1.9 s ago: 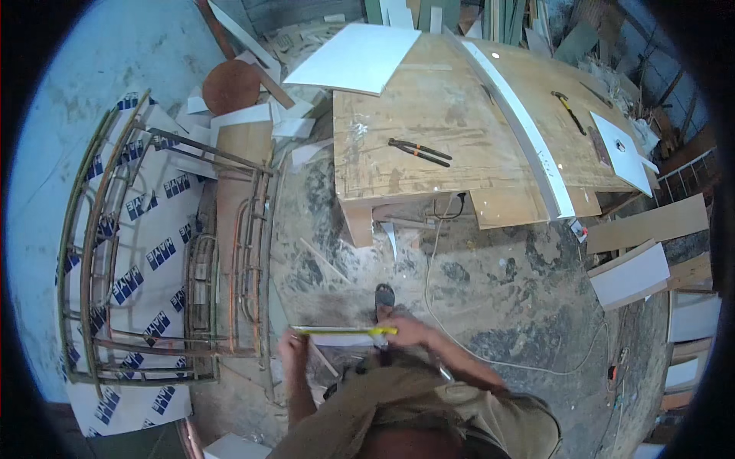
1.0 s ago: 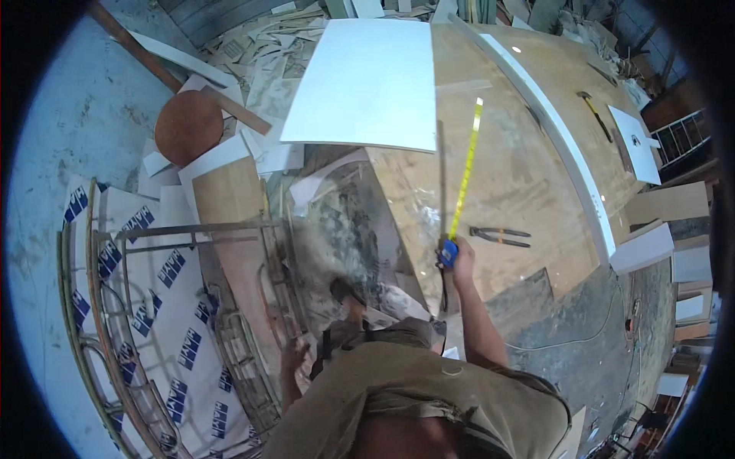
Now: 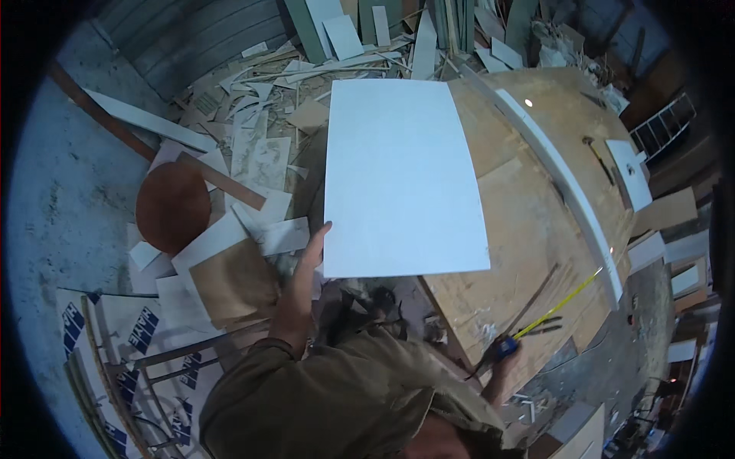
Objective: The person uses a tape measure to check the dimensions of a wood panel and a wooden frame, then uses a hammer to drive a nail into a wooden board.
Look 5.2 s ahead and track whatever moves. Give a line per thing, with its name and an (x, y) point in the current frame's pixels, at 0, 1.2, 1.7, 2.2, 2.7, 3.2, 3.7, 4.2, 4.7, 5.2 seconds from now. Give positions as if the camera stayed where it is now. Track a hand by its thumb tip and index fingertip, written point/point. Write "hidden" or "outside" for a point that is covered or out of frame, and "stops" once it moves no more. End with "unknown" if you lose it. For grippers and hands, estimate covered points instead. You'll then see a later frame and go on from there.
blue tape measure with yellow blade: (503, 348) (394, 351) (384, 343) (399, 331) (458, 317) (456, 275) (454, 282) (446, 343) (425, 358) (384, 379)
large wood panel, white on one side and brown on the other: (400, 178) (393, 170) (402, 152) (480, 151) (517, 155) (527, 155) (528, 169) (504, 211) (467, 225) (436, 229)
left hand: (327, 220)/(336, 222) (347, 195)/(355, 199) (367, 137)/(366, 112) (507, 62)/(503, 33) (584, 122)/(577, 110) (573, 119)/(578, 106) (572, 118)/(567, 97) (577, 173)/(561, 153) (554, 208)/(541, 186) (526, 205)/(517, 192)
right hand: (521, 338)/(508, 332) (414, 348)/(404, 341) (406, 343)/(399, 335) (420, 333)/(419, 324) (476, 316)/(473, 306) (474, 276)/(473, 270) (473, 283)/(468, 279) (460, 344)/(455, 341) (439, 360)/(434, 355) (391, 377)/(392, 376)

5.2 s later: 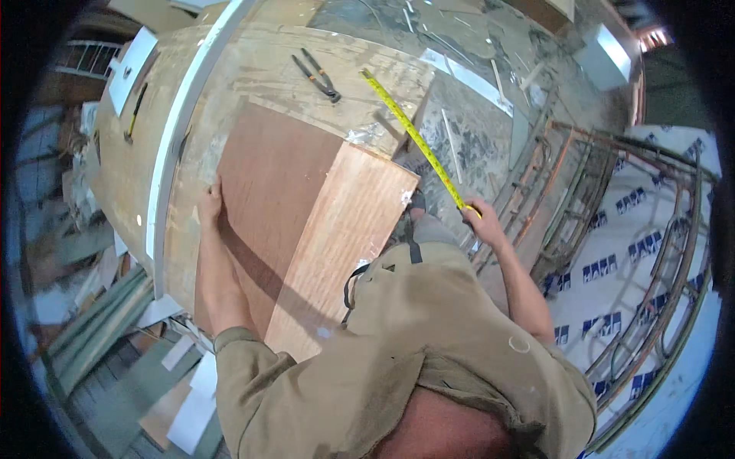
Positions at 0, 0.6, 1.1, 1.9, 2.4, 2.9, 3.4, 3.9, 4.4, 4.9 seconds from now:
blue tape measure with yellow blade: (470, 213) (439, 196) (421, 194) (398, 183) (395, 186) (394, 185) (396, 189) (452, 207) stops
left hand: (220, 173)/(217, 184) (287, 203)/(269, 197) (305, 187)/(286, 182) (262, 125)/(260, 123) (260, 125)/(260, 126) (257, 125)/(257, 128) (257, 126)/(256, 132) (257, 120)/(256, 124) stops
right hand: (464, 209)/(463, 206) (433, 190)/(435, 192) (411, 182)/(419, 188) (387, 184)/(394, 188) (383, 185)/(388, 183) (381, 184)/(387, 184) (383, 186)/(388, 185) (442, 212)/(442, 206) (448, 209)/(450, 199) (448, 208)/(449, 198)

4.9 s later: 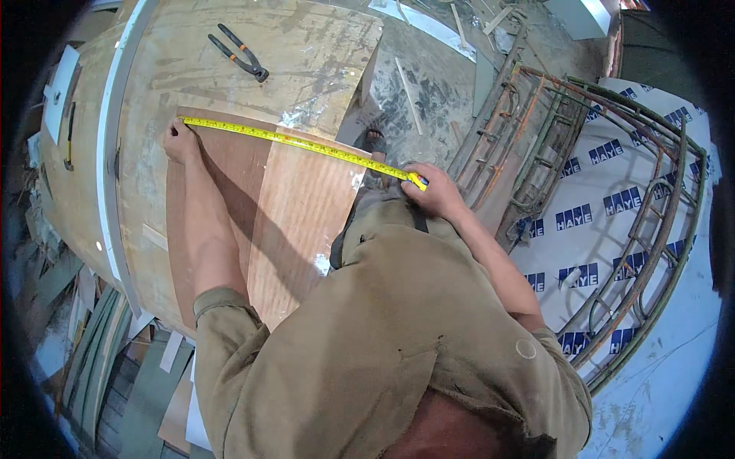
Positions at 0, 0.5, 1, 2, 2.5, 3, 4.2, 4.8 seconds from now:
blue tape measure with yellow blade: (416, 180) (414, 180) (419, 182) (411, 181) (398, 184) (409, 183) (411, 180) (415, 180)

